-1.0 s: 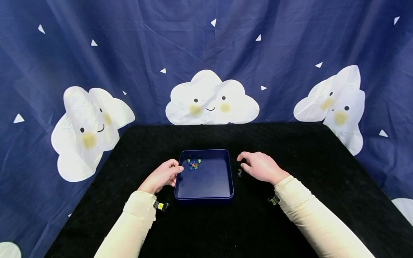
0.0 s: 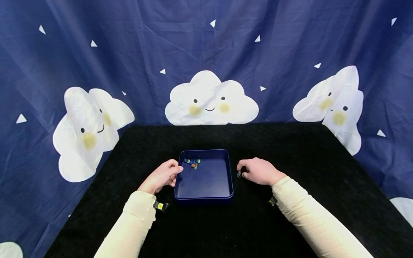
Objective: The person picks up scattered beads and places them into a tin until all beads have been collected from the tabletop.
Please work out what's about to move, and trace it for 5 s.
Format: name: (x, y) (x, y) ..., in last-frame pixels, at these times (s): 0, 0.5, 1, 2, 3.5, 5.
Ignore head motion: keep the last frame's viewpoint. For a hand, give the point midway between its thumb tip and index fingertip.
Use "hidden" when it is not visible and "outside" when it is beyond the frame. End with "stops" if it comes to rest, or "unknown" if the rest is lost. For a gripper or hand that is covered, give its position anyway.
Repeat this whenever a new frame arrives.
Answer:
small dark glass bead: (239, 172) (239, 169) (232, 168) (216, 188) hidden hidden
right hand: (241, 174) (240, 171) (231, 169) (218, 177) (235, 174) (236, 169)

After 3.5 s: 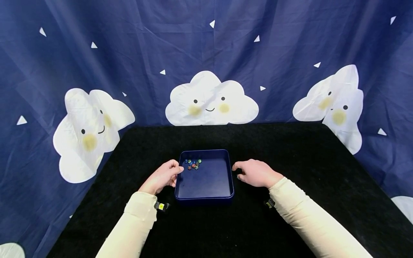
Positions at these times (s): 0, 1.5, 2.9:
small blue glass bead: hidden (236, 168) (210, 183)

